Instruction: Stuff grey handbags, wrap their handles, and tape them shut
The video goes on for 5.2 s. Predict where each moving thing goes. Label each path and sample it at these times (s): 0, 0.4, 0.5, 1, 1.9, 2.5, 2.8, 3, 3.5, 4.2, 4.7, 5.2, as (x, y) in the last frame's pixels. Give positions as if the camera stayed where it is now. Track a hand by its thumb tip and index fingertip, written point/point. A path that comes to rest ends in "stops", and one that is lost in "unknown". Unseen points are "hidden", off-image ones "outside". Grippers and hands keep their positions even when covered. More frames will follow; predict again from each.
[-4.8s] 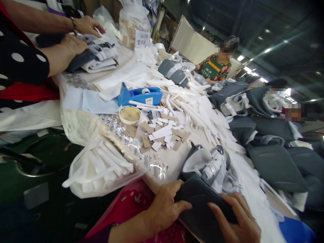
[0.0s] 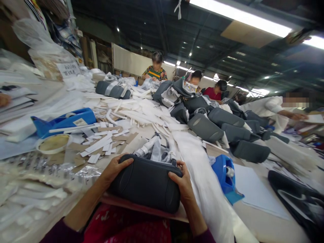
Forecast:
grey handbag with wrapped handles: (148, 177) (149, 178) (149, 179) (151, 180) (149, 179) (148, 179) (146, 179) (148, 179) (149, 175) (148, 170) (148, 173) (149, 177)
left hand: (134, 159)/(133, 159) (136, 160)/(134, 162) (136, 160)/(133, 163) (141, 168)/(151, 162) (151, 170)/(160, 166) (150, 150)/(154, 150) unknown
right hand: (170, 173)/(176, 164) (169, 169)/(176, 171) (168, 169)/(175, 173) (168, 169)/(175, 175) (172, 153)/(174, 152) (155, 162)/(150, 163) (154, 165)/(149, 166) (152, 164)/(148, 165) (152, 165)/(144, 162) (163, 162)/(161, 159) (110, 115)/(108, 114) unknown

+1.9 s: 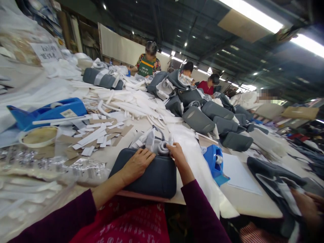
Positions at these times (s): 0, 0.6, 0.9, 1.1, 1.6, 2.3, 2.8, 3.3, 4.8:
grey handbag with wrapped handles: (146, 169) (144, 169) (143, 169) (144, 169) (146, 166) (144, 161) (145, 164) (145, 168) (149, 169)
left hand: (147, 161)/(156, 157) (146, 142)/(150, 142) unknown
right hand: (167, 145)/(169, 144) (151, 153)/(147, 155) (150, 156)/(146, 157) (148, 155)/(144, 157) (148, 156)/(141, 153) (159, 153)/(157, 150) (101, 107)/(99, 105) unknown

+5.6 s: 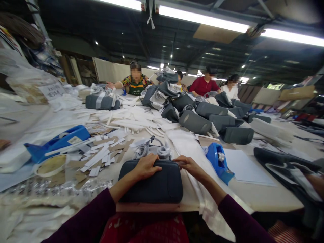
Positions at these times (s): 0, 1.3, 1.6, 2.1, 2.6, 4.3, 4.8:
grey handbag with wrapped handles: (151, 178) (150, 180) (150, 180) (150, 174) (148, 175) hidden (149, 159)
left hand: (161, 169)/(159, 163) (161, 172)/(160, 164) (161, 173)/(159, 165) (159, 160)/(156, 158) (149, 152)/(154, 148) unknown
right hand: (176, 167)/(173, 167) (168, 171)/(174, 157) (168, 172)/(173, 156) (164, 163)/(169, 151) (157, 167)/(150, 158) (89, 129)/(94, 129) (137, 98)/(141, 102)

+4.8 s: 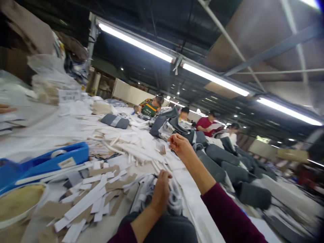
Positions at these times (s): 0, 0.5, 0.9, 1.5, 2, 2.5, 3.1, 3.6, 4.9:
grey handbag with wrapped handles: (162, 223) outside outside outside outside outside outside (173, 241) outside
small brown hang tag with string: (163, 149) (191, 215) (197, 198) (183, 187) (172, 181) (163, 176) hidden hidden (175, 171)
left hand: (168, 180)/(173, 180) (188, 188)/(184, 188) (183, 178)/(178, 182) (178, 174)/(174, 170) (167, 167)/(163, 167) (164, 168)/(160, 169) (164, 180)/(165, 176) (163, 185)/(167, 181) (169, 179)/(168, 171)
right hand: (172, 135)/(171, 140) (186, 185)/(187, 188) (188, 188)/(187, 186) (177, 169)/(179, 168) (170, 176)/(170, 173) (177, 178)/(174, 176) (176, 159)/(176, 164) (168, 183)/(169, 184) (176, 176)/(176, 176)

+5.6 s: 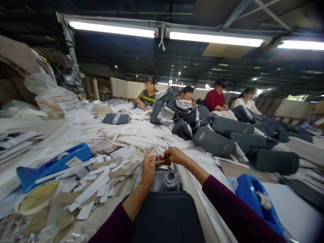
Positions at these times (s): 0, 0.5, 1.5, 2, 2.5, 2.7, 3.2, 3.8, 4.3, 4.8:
grey handbag with wrapped handles: (165, 213) (163, 214) (167, 213) (169, 208) (163, 214) (160, 210) (159, 210) (160, 211) (162, 206) (163, 211)
small brown hang tag with string: (165, 160) (165, 163) (186, 159) hidden hidden hidden hidden hidden hidden hidden
left hand: (157, 157)/(152, 148) (163, 163)/(165, 164) (163, 171)/(172, 165) unknown
right hand: (170, 161)/(165, 161) (169, 167)/(169, 163) (182, 155)/(181, 158) (151, 160)/(150, 160) (161, 170)/(158, 173) (185, 164)/(182, 168) (151, 225)/(152, 210) (197, 201)/(197, 203) (227, 181)/(232, 186) (229, 174)/(231, 177)

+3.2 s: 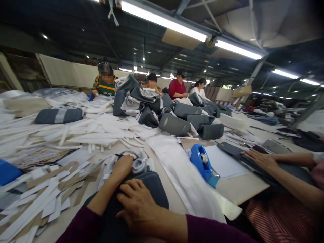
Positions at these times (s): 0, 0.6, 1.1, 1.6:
grey handbag with wrapped handles: (129, 199) (132, 199) (134, 194) (135, 197)
right hand: (117, 216)/(117, 202) (160, 177)/(160, 179) (184, 155)/(187, 157) (185, 149)/(187, 150)

